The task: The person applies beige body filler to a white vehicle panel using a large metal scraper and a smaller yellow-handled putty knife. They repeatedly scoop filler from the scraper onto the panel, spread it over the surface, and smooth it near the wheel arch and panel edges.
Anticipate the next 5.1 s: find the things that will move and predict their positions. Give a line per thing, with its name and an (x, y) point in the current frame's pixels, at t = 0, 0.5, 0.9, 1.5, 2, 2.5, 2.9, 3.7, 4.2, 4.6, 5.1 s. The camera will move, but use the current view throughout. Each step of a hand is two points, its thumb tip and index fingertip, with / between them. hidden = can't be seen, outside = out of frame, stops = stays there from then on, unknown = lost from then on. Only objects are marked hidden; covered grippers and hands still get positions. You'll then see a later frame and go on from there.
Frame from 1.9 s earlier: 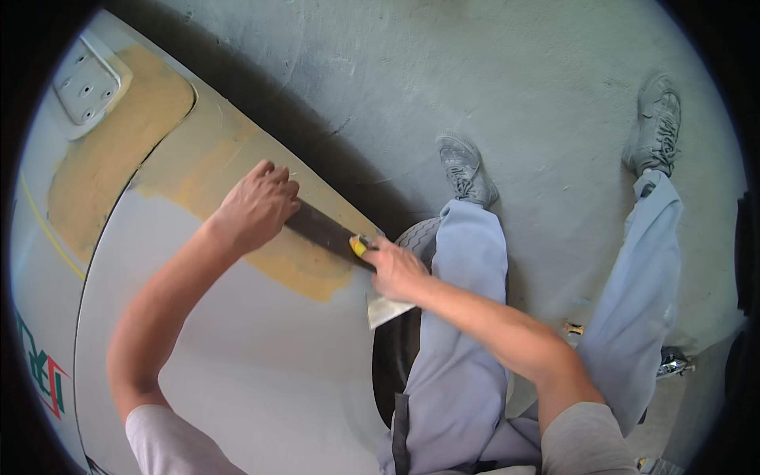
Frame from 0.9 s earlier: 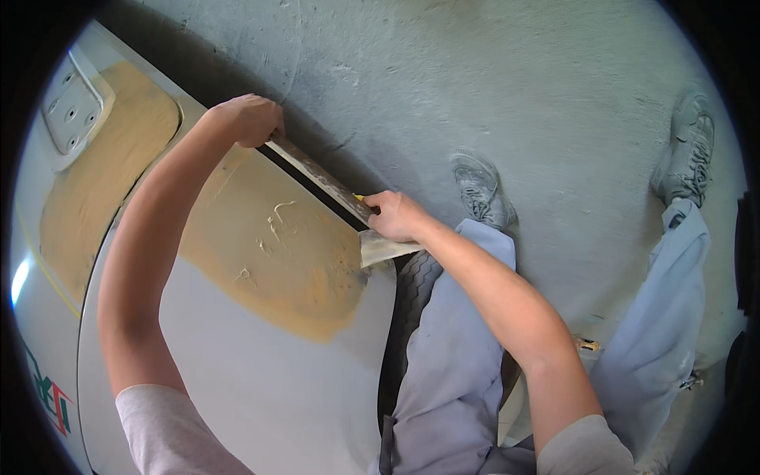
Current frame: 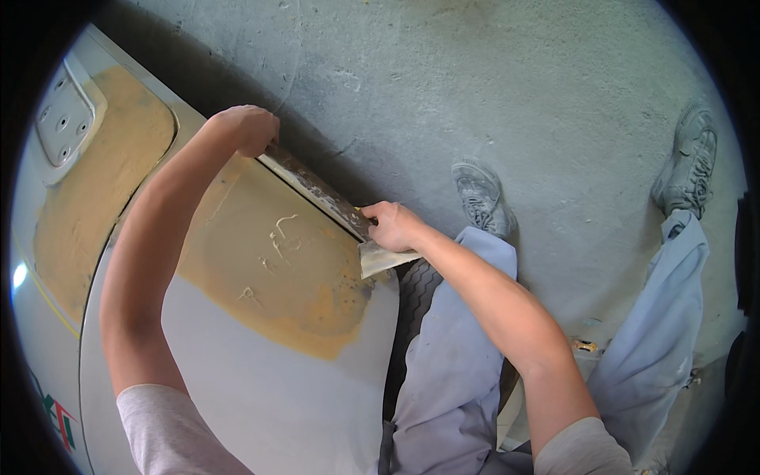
long metal scraper blade: (315, 190) (310, 202) (291, 232) (246, 330) (333, 204) (321, 193) (316, 207) (253, 329) (321, 192) (317, 189) (316, 196)
small putty knife: (382, 259) (377, 277) (369, 331) (348, 425) (395, 274) (382, 256) (382, 281) (342, 423) (387, 274) (379, 255) (378, 264)
left hand: (253, 142)/(268, 148) (246, 153)/(266, 160) (221, 177)/(245, 182) (155, 285)/(182, 284) (267, 153)/(289, 159) (255, 147)/(275, 149) (247, 154)/(271, 161) (164, 290)/(199, 282) (256, 144)/(272, 147) (264, 148)/(273, 148) (259, 151)/(271, 152)
right hand: (375, 229)/(360, 216) (371, 246)/(356, 231) (362, 291)/(352, 265) (341, 379)/(326, 362) (396, 244)/(375, 228) (382, 232)/(360, 217) (381, 249)/(360, 236) (343, 383)/(331, 365) (388, 238)/(369, 224) (378, 228)/(359, 214) (378, 235)/(355, 223)

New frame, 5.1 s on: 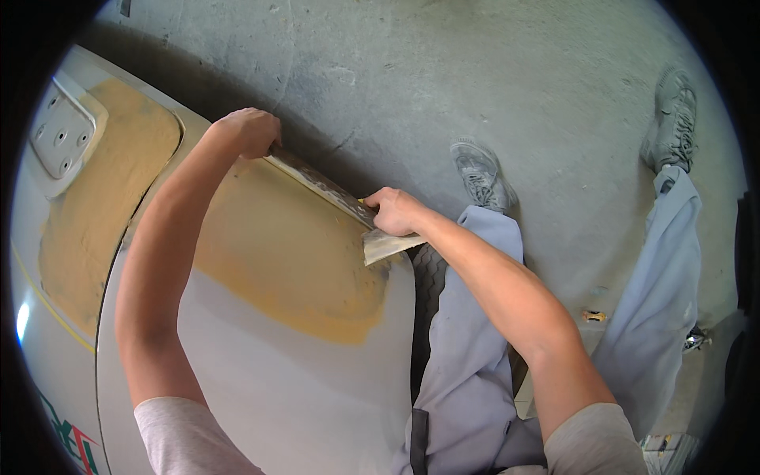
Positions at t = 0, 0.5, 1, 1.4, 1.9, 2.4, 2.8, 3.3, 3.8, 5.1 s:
long metal scraper blade: (321, 186) (309, 221) (271, 314) (294, 311) (473, 76) (665, 232) (708, 275) hidden (695, 219) (615, 223)
small putty knife: (386, 246) (389, 312) (376, 405) (420, 378) (664, 176) (666, 278) hidden (703, 340) hidden (387, 230)
left hand: (262, 149)/(273, 149) (240, 175)/(257, 178) (175, 280)/(215, 275) (191, 284)/(208, 283) (411, 180)/(352, 69) (598, 379)/(589, 259) (564, 430)/(580, 371) (685, 411)/(720, 312) (625, 351)/(629, 255) (601, 270)/(594, 237)
right hand: (383, 218)/(360, 210) (386, 268)/(368, 249) (366, 362)/(352, 339) (396, 326)/(376, 295) (686, 154)/(671, 146) (693, 262)/(681, 216) unknown

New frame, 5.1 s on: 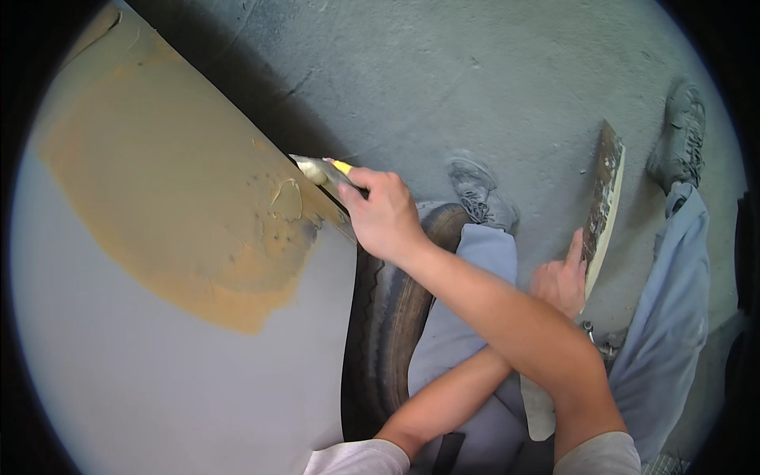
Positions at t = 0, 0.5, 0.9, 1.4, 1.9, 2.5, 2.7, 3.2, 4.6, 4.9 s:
long metal scraper blade: (602, 214) (589, 186) (607, 211) (613, 209) (615, 210) (620, 215) (622, 216) (625, 215) (632, 226) (631, 224)
small putty knife: (323, 176) (256, 269) (309, 190) (273, 315) (327, 195) (280, 301) (295, 328) (328, 193) (305, 284) (381, 216)
left hand: (580, 266)/(575, 226) (575, 249)/(562, 209) (589, 269)/(581, 228) (592, 269)/(583, 227) (595, 267)/(586, 227) (600, 273)/(590, 230) (603, 272)/(592, 230) (605, 271)/(595, 229) (613, 279)/(603, 236) (615, 276)/(606, 236)
right hand: (345, 186)/(347, 194) (303, 296)/(287, 269) (323, 195)/(324, 197) (311, 350)/(298, 330) (346, 202)/(346, 203) (326, 329)/(302, 306) (347, 336)/(324, 316) (344, 200)/(341, 195) (342, 314)/(325, 284) (402, 226)/(403, 224)

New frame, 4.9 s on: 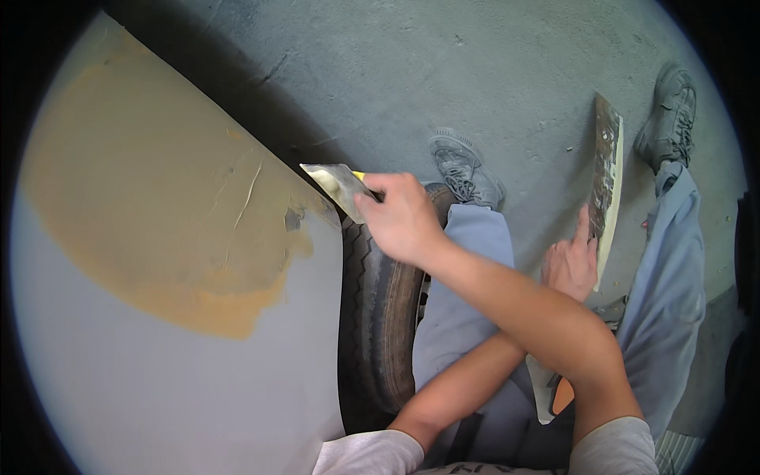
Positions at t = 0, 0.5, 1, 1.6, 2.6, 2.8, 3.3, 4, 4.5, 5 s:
long metal scraper blade: (604, 190) (611, 193) (616, 190) (625, 186) (541, 44) (282, 31) (233, 146) (228, 167) (229, 161) (225, 171)
small putty knife: (337, 186) (279, 247) (292, 191) (376, 164) hidden hidden (305, 185) (280, 206) (283, 202) (276, 214)
left hand: (590, 243)/(578, 203) (596, 246)/(582, 204) (596, 247)/(586, 205) (598, 234)/(582, 190) (424, 278)/(450, 167) (206, 151)/(213, 119) (184, 129)/(193, 124) (183, 143)/(193, 145) (182, 143)/(196, 144) (182, 148)/(196, 150)
right hand: (359, 195)/(361, 194) (319, 274)/(306, 253) (315, 222)/(314, 212) (456, 195)/(412, 139) unknown

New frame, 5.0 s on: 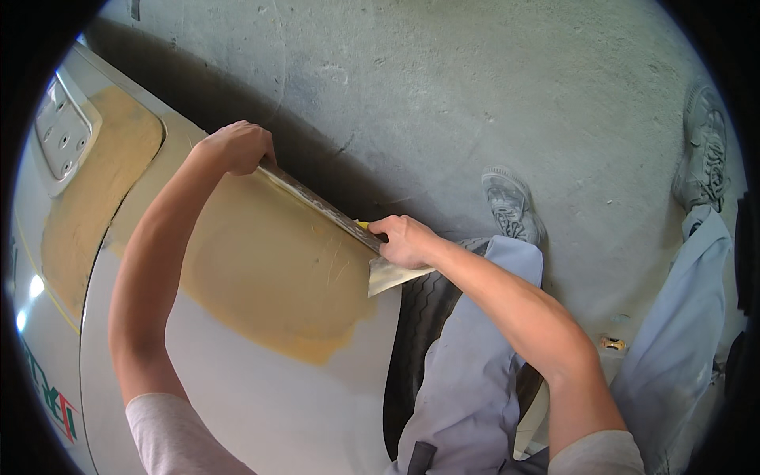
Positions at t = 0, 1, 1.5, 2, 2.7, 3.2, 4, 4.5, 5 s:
long metal scraper blade: (318, 205) (351, 237) (359, 243) (343, 214) (324, 201) (323, 211) (256, 345) (328, 223) (336, 204)
small putty knife: (391, 275) (422, 302) (432, 301) (424, 296) (403, 269) (401, 288) (368, 444) (417, 320) (411, 269)
left hand: (249, 158)/(270, 164) (281, 205)/(302, 209) (287, 227)/(307, 229) (249, 172)/(284, 179) (249, 153)/(271, 159) (242, 162)/(268, 168) (151, 301)/(189, 287) (226, 165)/(256, 172) (256, 150)/(280, 155)
right hand: (388, 248)/(369, 237) (422, 267)/(405, 258) (431, 266)/(411, 260) (424, 261)/(406, 246) (396, 245)/(379, 238) (396, 262)/(376, 246) (365, 403)/(349, 376) (412, 284)/(394, 262) (405, 247)/(391, 238)

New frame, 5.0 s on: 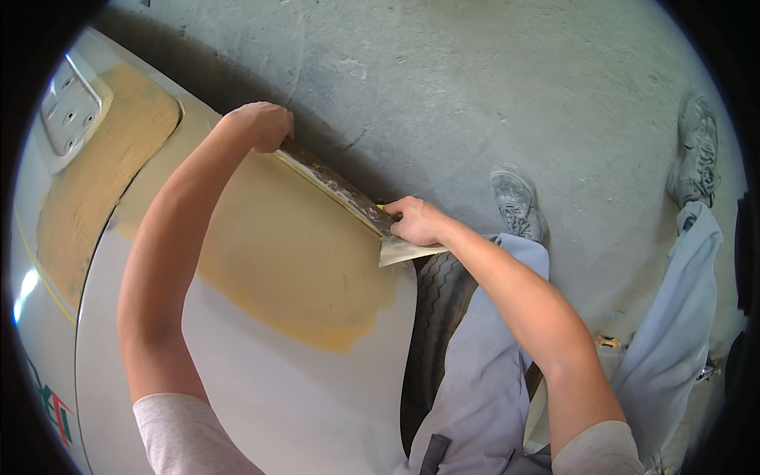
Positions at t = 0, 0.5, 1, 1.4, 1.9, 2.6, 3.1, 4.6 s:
long metal scraper blade: (335, 188) (331, 195) (307, 238) (264, 316) (277, 334) (604, 211) (600, 207) (618, 222)
small putty knife: (403, 249) (399, 267) (388, 341) (361, 420) (403, 416) (717, 264) (388, 226) (503, 364)
left hand: (265, 136)/(285, 143) (255, 144)/(281, 150) (212, 180)/(243, 184) (157, 262)/(199, 255) (157, 286)/(188, 283) (568, 329)/(575, 237) (601, 282)/(580, 234) (595, 308)/(590, 235)
right hand: (397, 228)/(384, 222) (396, 242)/(379, 228) (389, 306)/(374, 274) (360, 379)/(349, 353) (394, 372)/(364, 334) (720, 249)/(718, 220) (401, 230)/(399, 226) (562, 402)/(539, 362)

